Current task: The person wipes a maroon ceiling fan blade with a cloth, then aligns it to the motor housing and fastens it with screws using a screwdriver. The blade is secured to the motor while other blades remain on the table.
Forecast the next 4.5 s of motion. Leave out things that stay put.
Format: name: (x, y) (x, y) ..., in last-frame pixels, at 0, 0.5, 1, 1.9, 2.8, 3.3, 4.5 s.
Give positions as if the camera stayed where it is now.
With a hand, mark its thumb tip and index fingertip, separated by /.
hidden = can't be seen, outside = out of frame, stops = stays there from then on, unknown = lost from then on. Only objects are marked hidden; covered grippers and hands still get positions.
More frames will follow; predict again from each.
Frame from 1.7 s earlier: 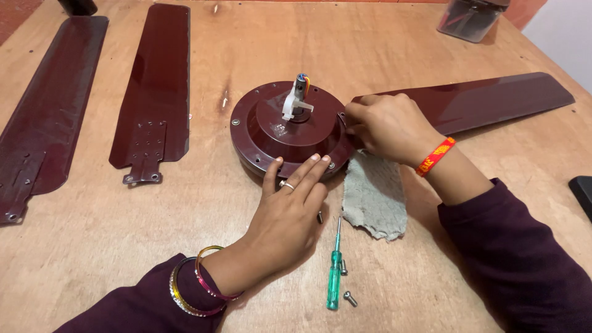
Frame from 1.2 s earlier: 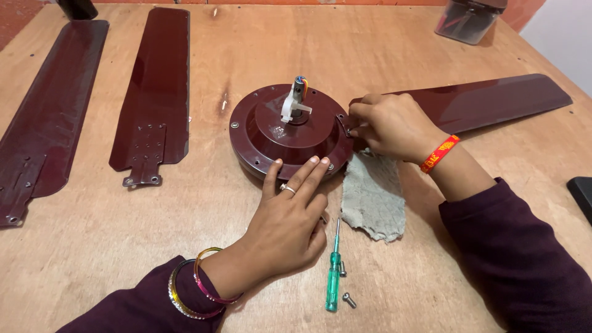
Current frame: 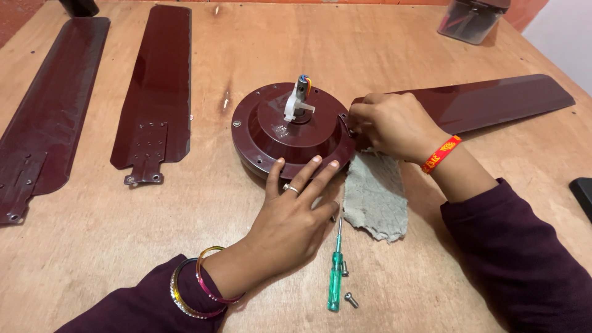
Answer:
small silver screw: hidden hidden (327, 186) (317, 182) (346, 112) (345, 108) (341, 105)
left hand: (333, 223)/(334, 205) (333, 223)/(334, 198) (318, 197)/(321, 180) (309, 181)/(314, 178) (335, 219)/(336, 185) (337, 227)/(341, 189) (337, 231)/(341, 191)
right hand: (355, 129)/(354, 120) (350, 127)/(358, 117) (334, 194)/(341, 131) (326, 190)/(319, 172) (353, 112)/(347, 103) (350, 109)/(346, 101) (344, 102)/(346, 99)

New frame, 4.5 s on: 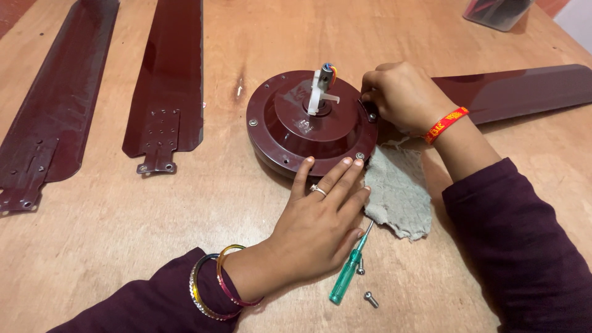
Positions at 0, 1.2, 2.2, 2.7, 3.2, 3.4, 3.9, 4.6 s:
right hand: (366, 95)/(368, 92) (368, 90)/(370, 80) (360, 96)/(375, 91) (362, 90)/(367, 83) (367, 97)/(368, 92) (358, 94)/(379, 95) (362, 96)/(366, 90) (360, 95)/(379, 93)

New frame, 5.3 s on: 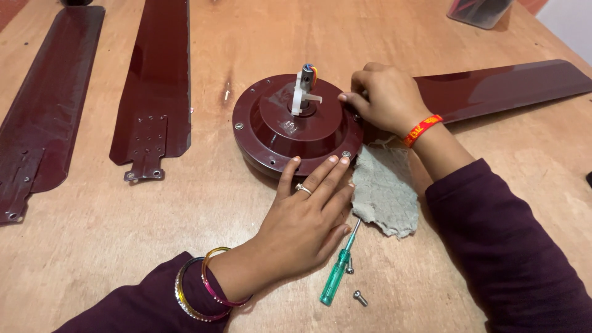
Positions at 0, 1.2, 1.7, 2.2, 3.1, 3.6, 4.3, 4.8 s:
green-handled screwdriver: (340, 264) (340, 264) (340, 264) (340, 264) (404, 184) (400, 75) (402, 80) (399, 80)
left hand: (347, 229)/(348, 187) (349, 228)/(349, 187) (346, 221)/(349, 196) stops
right hand: (344, 96)/(359, 91) (347, 96)/(352, 87) (341, 90)/(348, 72) (349, 115)/(353, 75) (384, 197)/(402, 164) (394, 82)/(429, 41) (393, 79)/(435, 44) (391, 84)/(424, 50)

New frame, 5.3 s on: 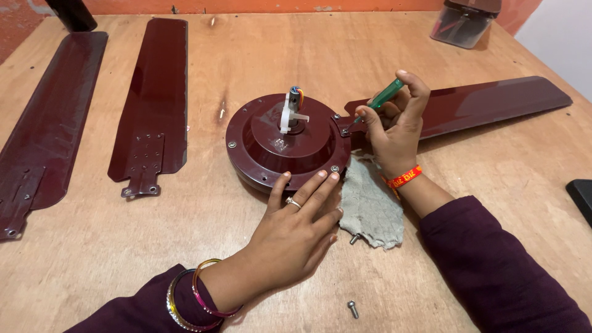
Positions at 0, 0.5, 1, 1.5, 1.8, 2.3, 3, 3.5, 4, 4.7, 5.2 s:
green-handled screwdriver: (377, 104) (370, 101) (368, 105) (373, 100) (371, 104) (372, 105) (377, 107) (376, 113) (375, 117) (377, 117) (371, 110)
right hand: (362, 106)/(398, 77) (362, 106)/(389, 65) (352, 106)/(385, 73) (367, 105)/(389, 65) (361, 109)/(381, 74) (360, 106)/(391, 67) (365, 106)/(390, 85) (362, 107)/(392, 86) (374, 112)/(387, 93) (375, 111)/(390, 96) (367, 109)/(380, 83)

